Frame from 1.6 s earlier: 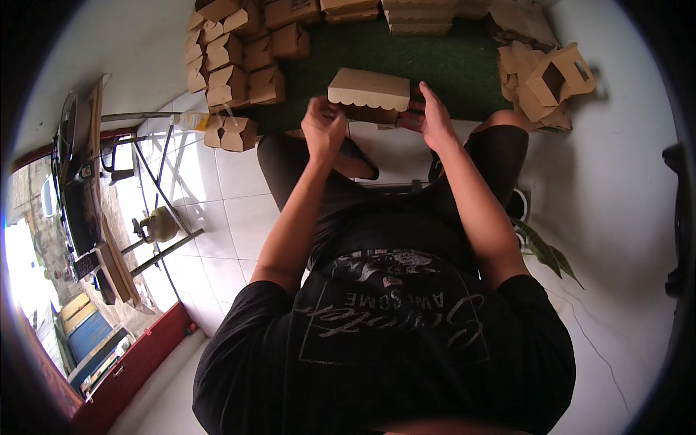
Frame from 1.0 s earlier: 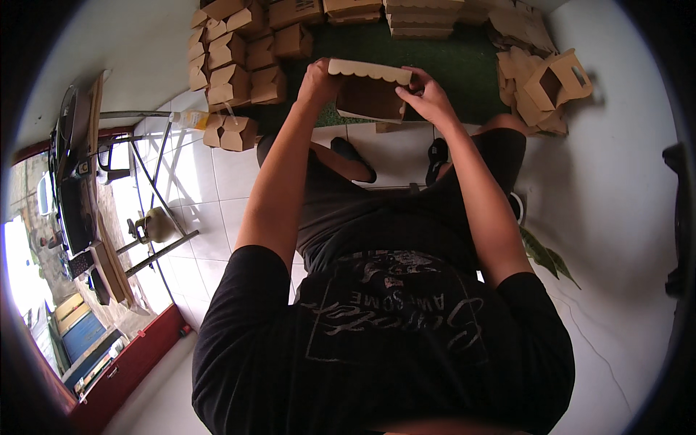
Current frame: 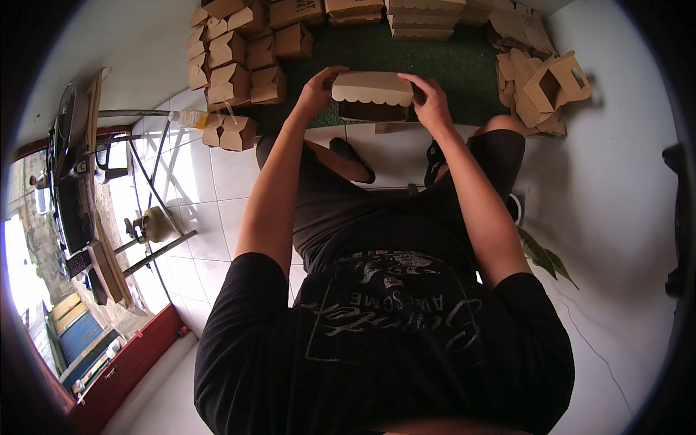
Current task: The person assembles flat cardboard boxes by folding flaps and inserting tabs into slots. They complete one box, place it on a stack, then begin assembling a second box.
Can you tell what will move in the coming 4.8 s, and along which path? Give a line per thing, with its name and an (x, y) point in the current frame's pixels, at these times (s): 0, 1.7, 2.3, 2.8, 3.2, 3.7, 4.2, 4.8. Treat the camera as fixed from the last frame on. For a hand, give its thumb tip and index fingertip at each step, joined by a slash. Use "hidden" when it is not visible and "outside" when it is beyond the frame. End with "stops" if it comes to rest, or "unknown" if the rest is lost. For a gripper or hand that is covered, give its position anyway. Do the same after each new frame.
left hand: (340, 86)/(348, 68) (349, 108)/(346, 105) (353, 109)/(346, 106) (355, 109)/(345, 105) (356, 109)/(346, 104) (356, 109)/(345, 99) (354, 105)/(342, 93) (355, 105)/(343, 94)
right hand: (413, 92)/(401, 74) (402, 100)/(408, 110) (406, 100)/(411, 107) (407, 99)/(416, 102) (409, 97)/(416, 101) (410, 95)/(414, 99) (407, 93)/(411, 99) (408, 95)/(417, 99)

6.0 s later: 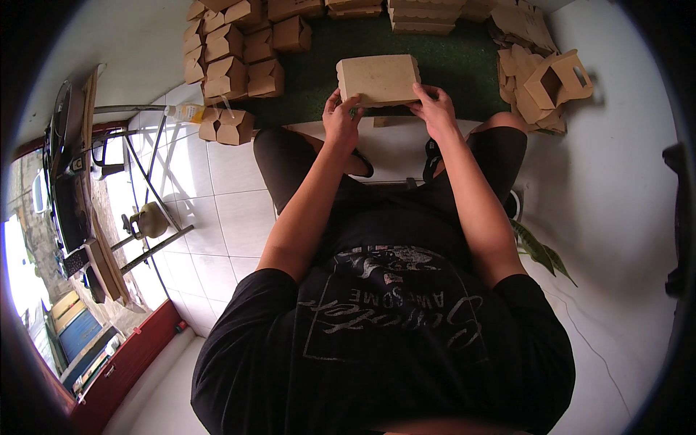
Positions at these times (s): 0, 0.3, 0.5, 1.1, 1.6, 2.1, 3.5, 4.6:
left hand: (356, 97)/(342, 87) (358, 96)/(341, 85) (358, 94)/(342, 84) (350, 90)/(340, 84) (348, 88)/(340, 85) (346, 89)/(341, 86) (337, 91)/(340, 87) (344, 86)/(330, 69)
right hand: (414, 82)/(419, 87) (415, 82)/(418, 86) (415, 82)/(417, 85) (413, 81)/(411, 85) (411, 82)/(408, 86) (409, 81)/(406, 87) (403, 84)/(402, 87) (400, 87)/(403, 91)

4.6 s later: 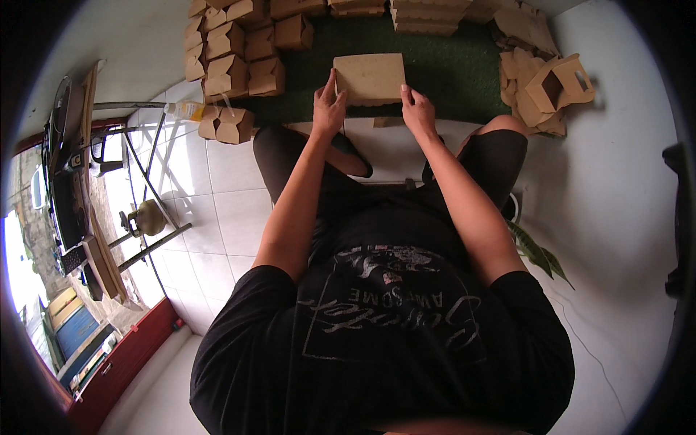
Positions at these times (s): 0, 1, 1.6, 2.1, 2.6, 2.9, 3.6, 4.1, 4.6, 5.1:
brown cardboard box with scalloped lid: (369, 79) (374, 81) (369, 105) (367, 100) (387, 93) (422, 82) (486, 52) (473, 40) (480, 39) (480, 39)
left hand: (345, 86)/(331, 69) (347, 81)/(329, 72) (337, 89)/(351, 89) (328, 92)/(340, 77) (357, 92)/(344, 75) (399, 86)/(385, 70) (475, 78)/(458, 47) (433, 95)/(430, 67) (396, 103)/(393, 75) (397, 105)/(393, 77)
right hand: (401, 88)/(404, 92) (416, 80)/(416, 67) (394, 97)/(394, 62) (413, 91)/(422, 57) (413, 100)/(424, 87) (442, 99)/(458, 90) (492, 69)/(502, 74) (483, 55)/(489, 59) (506, 58)/(514, 57) (505, 46)/(506, 45)

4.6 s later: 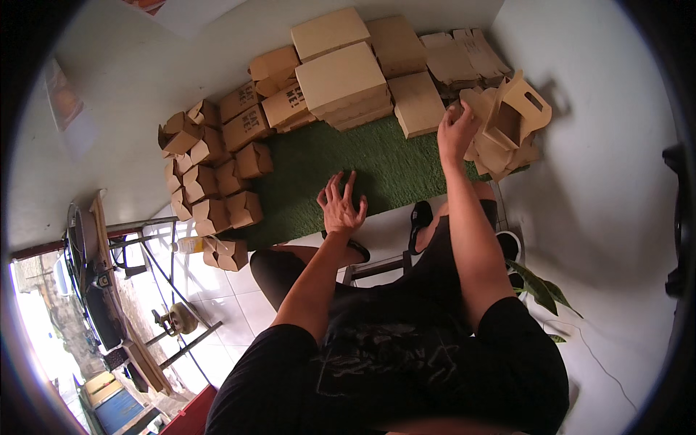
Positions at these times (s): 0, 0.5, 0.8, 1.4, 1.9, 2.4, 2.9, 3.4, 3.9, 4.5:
cardboard box blank printed EAT ME!: (463, 57) (463, 57) (463, 60) (462, 58) (460, 55) (472, 33) (445, 61) (360, 192) (349, 193) (348, 186)
left hand: (363, 199)/(352, 172) (364, 200)/(353, 174) (364, 200)/(353, 174) (364, 201)/(352, 174) (364, 200)/(352, 174) (364, 200)/(352, 174) (365, 194)/(351, 173) (335, 210)/(333, 200) (322, 212)/(313, 203) (319, 206)/(309, 200)
right hand: (453, 109)/(462, 103) (453, 89)/(454, 87) (452, 92)/(451, 87) (456, 85)/(452, 80) (469, 61)/(472, 60) (490, 39)/(489, 34) (432, 134)/(426, 121) (352, 238)/(342, 230) (393, 186)/(402, 168) (398, 179)/(405, 173)

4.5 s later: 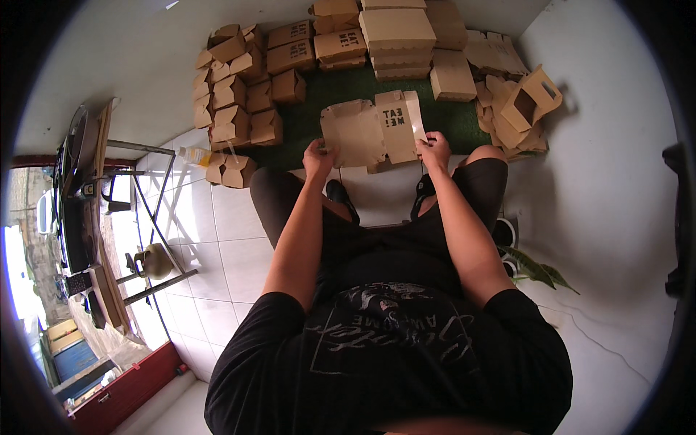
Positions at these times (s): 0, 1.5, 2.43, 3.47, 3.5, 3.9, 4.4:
left hand: (338, 147)/(328, 142) (335, 159)/(319, 149) (354, 134)/(353, 114) (352, 115)/(353, 110) (353, 115)/(354, 109) (350, 116)/(353, 109) (361, 122)/(358, 111)
right hand: (417, 139)/(424, 137) (412, 125)/(416, 115) (405, 123)/(408, 109) (409, 107)/(413, 98) (409, 108)/(413, 100) (410, 108)/(413, 99) (400, 105)/(397, 98)

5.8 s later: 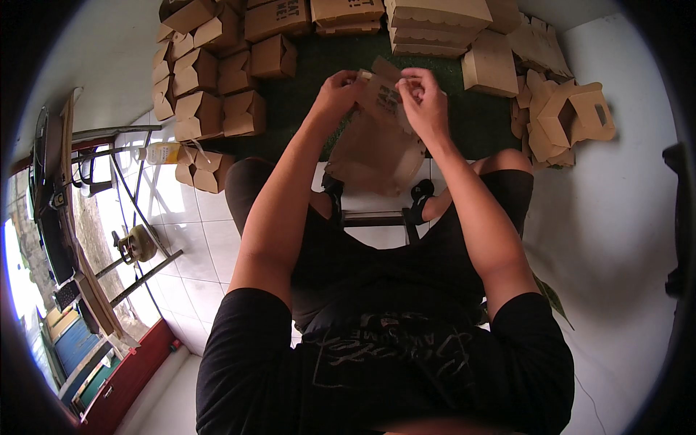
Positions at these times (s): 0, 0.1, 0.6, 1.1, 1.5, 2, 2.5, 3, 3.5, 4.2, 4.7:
cardboard box blank printed EAT ME!: (380, 128) (388, 122) (405, 113) (411, 112) (395, 113) (395, 116) (392, 109) (398, 110) (396, 110) (405, 115) (402, 116)
left hand: (366, 80)/(363, 78) (356, 76)/(353, 75) (356, 77)/(355, 74) (353, 110)/(355, 82) (371, 126)/(385, 104) (379, 125)/(385, 112) (384, 122)/(375, 102) (389, 124)/(393, 111) (381, 116)/(385, 106) (396, 125)/(402, 118) (393, 134)/(401, 124)
right hand: (401, 80)/(404, 72) (386, 88)/(389, 87) (366, 124)/(374, 114) (388, 124)/(389, 108) (392, 131)/(397, 97) (403, 143)/(407, 125) (413, 128)/(418, 119) (413, 130)/(415, 121) (412, 130)/(415, 119) (408, 132)/(416, 125) (409, 132)/(407, 126)

